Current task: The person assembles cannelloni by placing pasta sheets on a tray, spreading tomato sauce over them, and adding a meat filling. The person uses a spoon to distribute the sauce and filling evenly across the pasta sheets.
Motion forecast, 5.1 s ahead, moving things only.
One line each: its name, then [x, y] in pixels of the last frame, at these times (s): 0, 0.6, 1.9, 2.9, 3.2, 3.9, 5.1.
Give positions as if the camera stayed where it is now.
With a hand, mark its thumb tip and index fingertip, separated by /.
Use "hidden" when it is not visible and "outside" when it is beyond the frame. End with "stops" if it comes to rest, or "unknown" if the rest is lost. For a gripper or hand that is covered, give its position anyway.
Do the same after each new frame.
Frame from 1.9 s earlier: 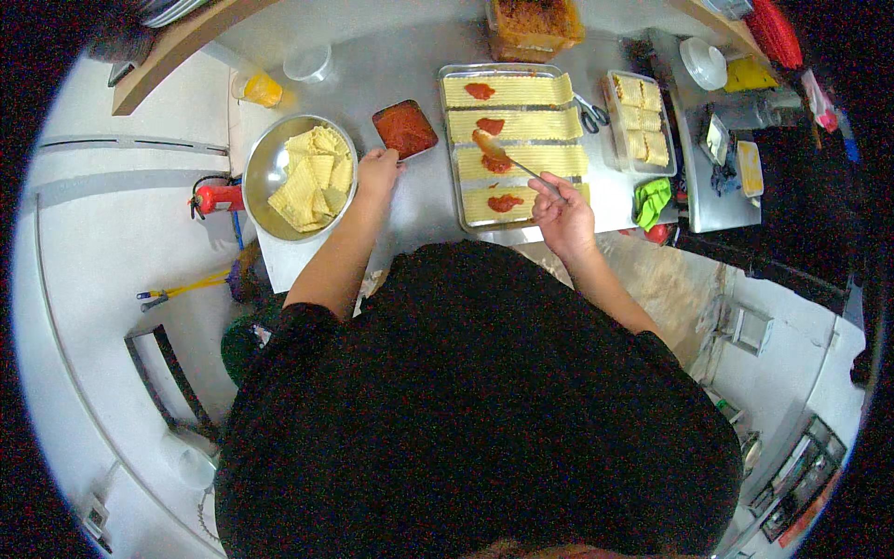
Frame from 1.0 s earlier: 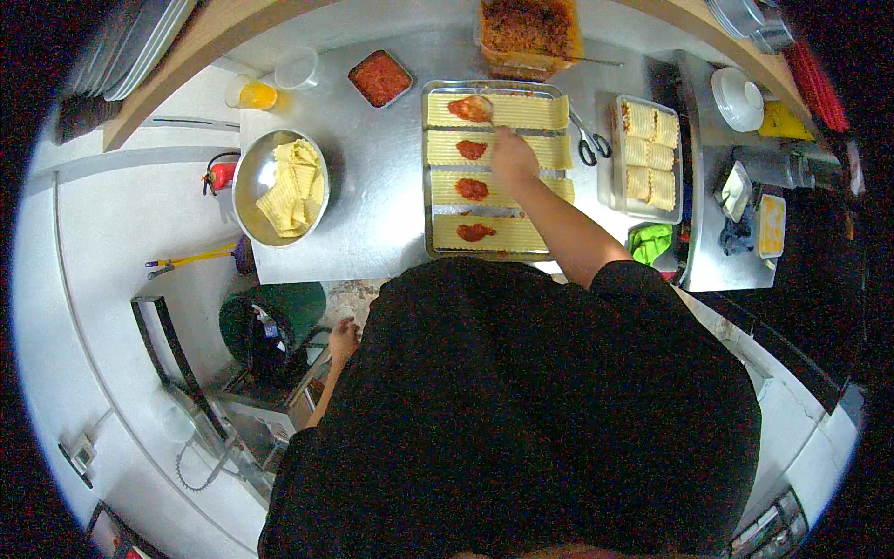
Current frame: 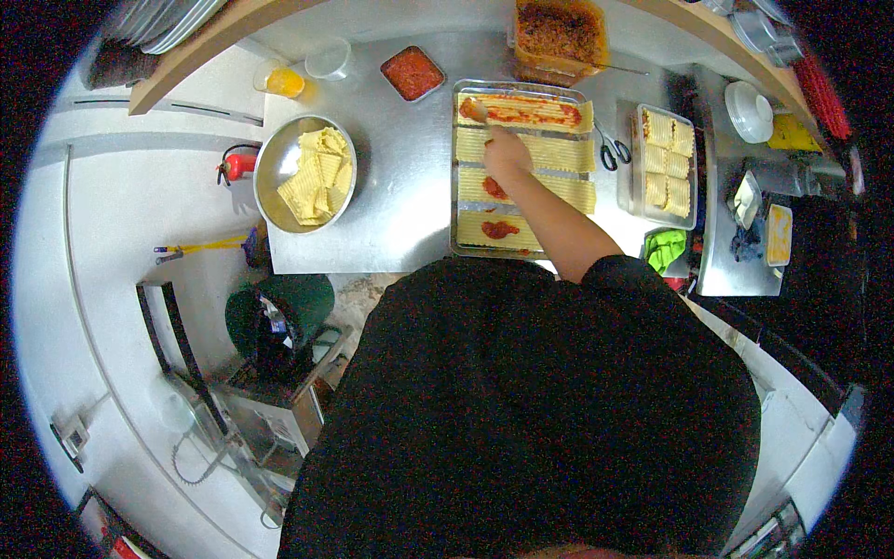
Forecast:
metal spoon coated in tomato sauce: [481, 116] [515, 155] [561, 169] [530, 200] [496, 201] [527, 246] [436, 197]
right hand: [495, 143]/[494, 137] [526, 185]/[526, 166] [565, 196]/[569, 183] [529, 230]/[533, 215] [506, 227]/[508, 217] [533, 275]/[536, 259] [481, 219]/[474, 204]

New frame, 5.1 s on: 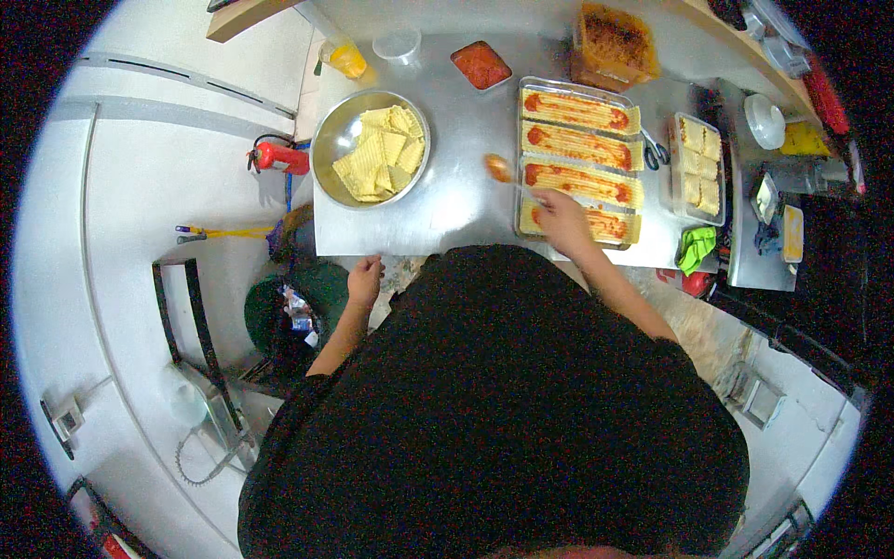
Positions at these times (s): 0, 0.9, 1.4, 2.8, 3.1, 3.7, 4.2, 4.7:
metal spoon coated in tomato sauce: [511, 177] [480, 85] [480, 85] [480, 85] [480, 85] hidden hidden hidden
orange-stained plastic tub of meat filling: [613, 48] [613, 48] [624, 46] [461, 224] [443, 227] [430, 220] [429, 220] [437, 214]
metal spoon for meat filling: hidden hidden hidden [525, 216] [522, 210] [506, 157] [484, 178] [470, 165]
left hand: [378, 262]/[380, 263] [378, 342]/[378, 343] [424, 348]/[425, 350] [464, 269]/[421, 234] [470, 267]/[407, 215] [467, 243]/[417, 185] stops
right hand: [543, 207]/[535, 193] [651, 109]/[642, 108] [635, 43]/[620, 45] [500, 181]/[481, 183] [493, 174]/[497, 183] [528, 183]/[522, 175] [494, 199]/[479, 193] [479, 186]/[477, 181]

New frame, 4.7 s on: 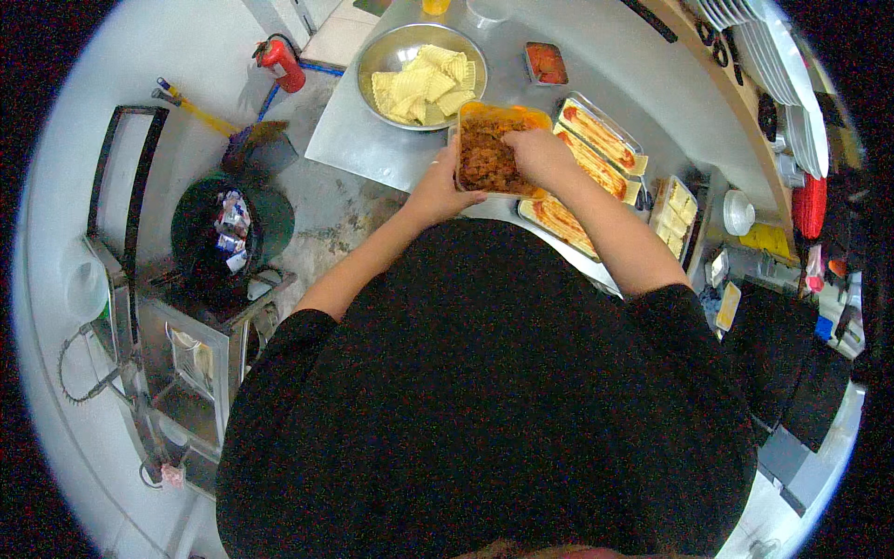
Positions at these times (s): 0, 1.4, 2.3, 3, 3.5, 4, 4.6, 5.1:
metal spoon for meat filling: [494, 137] [516, 162] [511, 144] [545, 153] [537, 190] [520, 199] [529, 161] [555, 148]
left hand: [482, 198]/[455, 134] [483, 196]/[460, 131] [491, 196]/[451, 120] [508, 203]/[464, 124] [508, 204]/[463, 125] [499, 202]/[453, 131] [482, 202]/[450, 129] [484, 205]/[444, 134]
right hand: [515, 152]/[511, 149] [544, 169]/[529, 163] [526, 155]/[522, 156] [563, 168]/[564, 170] [550, 203]/[545, 202] [531, 197]/[524, 206] [559, 174]/[547, 175] [567, 159]/[562, 157]

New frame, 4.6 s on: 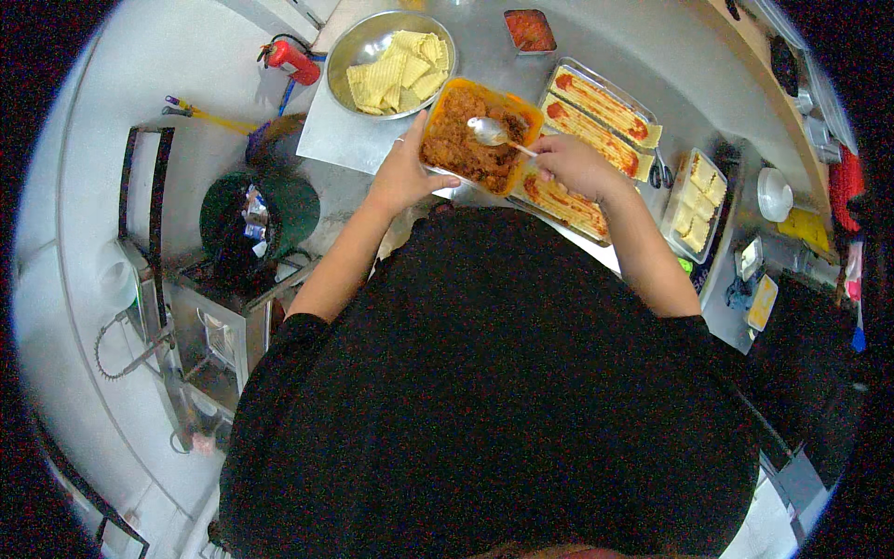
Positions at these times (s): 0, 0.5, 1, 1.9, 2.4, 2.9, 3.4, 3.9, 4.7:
orange-stained plastic tub of meat filling: [479, 134] [476, 136] [478, 134] [476, 135] [479, 130] [481, 132] [498, 124] [501, 114] [501, 114]
metal spoon for meat filling: [503, 138] [529, 121] [520, 118] [494, 153] [484, 148] [497, 144] [510, 141] [530, 107] [512, 112]
left hand: [457, 185]/[419, 114] [460, 188]/[411, 120] [459, 178]/[420, 118] [468, 188]/[423, 149] [470, 184]/[423, 147] [478, 178]/[433, 128] [486, 172]/[448, 117] [487, 158]/[442, 106] [483, 161]/[444, 108]
right hand: [537, 149]/[527, 152] [544, 132]/[541, 131] [548, 132]/[548, 130] [515, 159]/[515, 158] [505, 158]/[506, 153] [492, 135]/[496, 131] [535, 143]/[532, 143] [552, 122]/[545, 118] [538, 129]/[532, 128]

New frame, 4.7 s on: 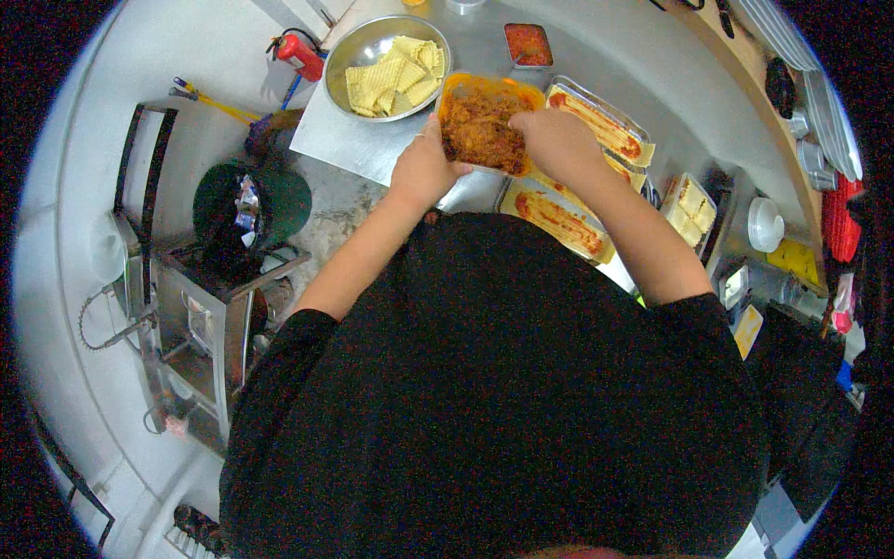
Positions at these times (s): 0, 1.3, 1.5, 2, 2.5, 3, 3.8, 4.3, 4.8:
orange-stained plastic tub of meat filling: [489, 124] [489, 124] [490, 121] [489, 122] [495, 108] stops
metal spoon for meat filling: [499, 123] [494, 119] [479, 140] [501, 159] [505, 97] [492, 130] [575, 124] [592, 123] [589, 125]
left hand: [466, 169]/[433, 115] [466, 171]/[433, 120] [466, 172]/[433, 120] [466, 171]/[428, 119] [465, 142]/[434, 93] [470, 146]/[439, 94] [398, 181]/[384, 148] [387, 278]/[373, 260] [384, 312]/[365, 299]
right hand: [522, 141]/[518, 140] [525, 134]/[517, 129] [514, 150]/[507, 145] [530, 167]/[521, 160] [534, 122]/[526, 112] [503, 142]/[498, 140] [595, 149]/[588, 145] [603, 145]/[600, 132] [604, 151]/[597, 133]

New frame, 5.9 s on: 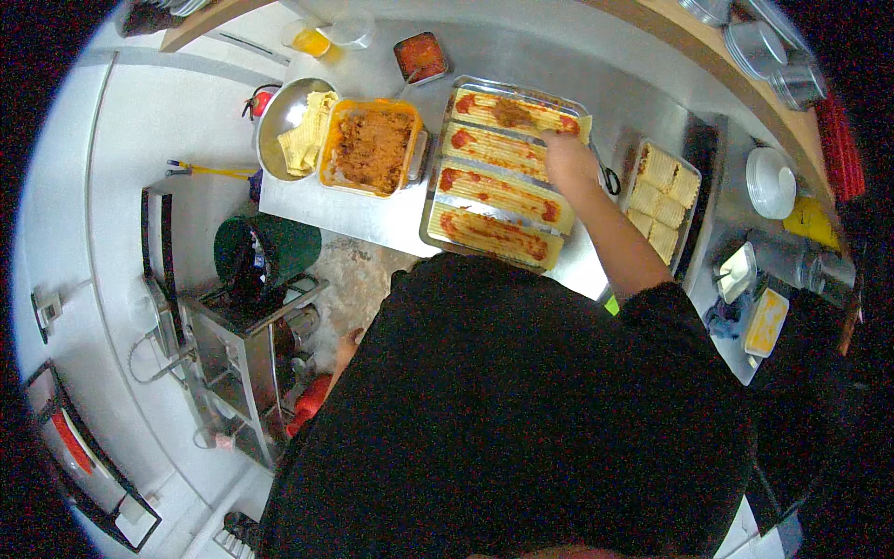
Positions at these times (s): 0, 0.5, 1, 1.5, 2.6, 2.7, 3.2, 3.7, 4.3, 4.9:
metal spoon for meat filling: [529, 124] [508, 99] [406, 175] [419, 172] [550, 124] [542, 130] [463, 117] [398, 168] [396, 170] [385, 159]
left hand: [369, 339]/[360, 325] [345, 266]/[333, 251] [377, 192]/[331, 154] [376, 192]/[332, 156] [350, 303]/[337, 289] [350, 303]/[338, 289] [355, 262]/[347, 250] [369, 199]/[368, 186] [371, 201]/[369, 186] [354, 199]/[345, 188]
right hand: [554, 150]/[545, 139] [536, 128]/[530, 118] [430, 192]/[432, 185] [447, 178]/[444, 178] [569, 151]/[562, 135] [565, 157]/[559, 142] [498, 134]/[488, 125] [412, 171]/[412, 171] [418, 175]/[418, 173] [421, 167]/[409, 160]

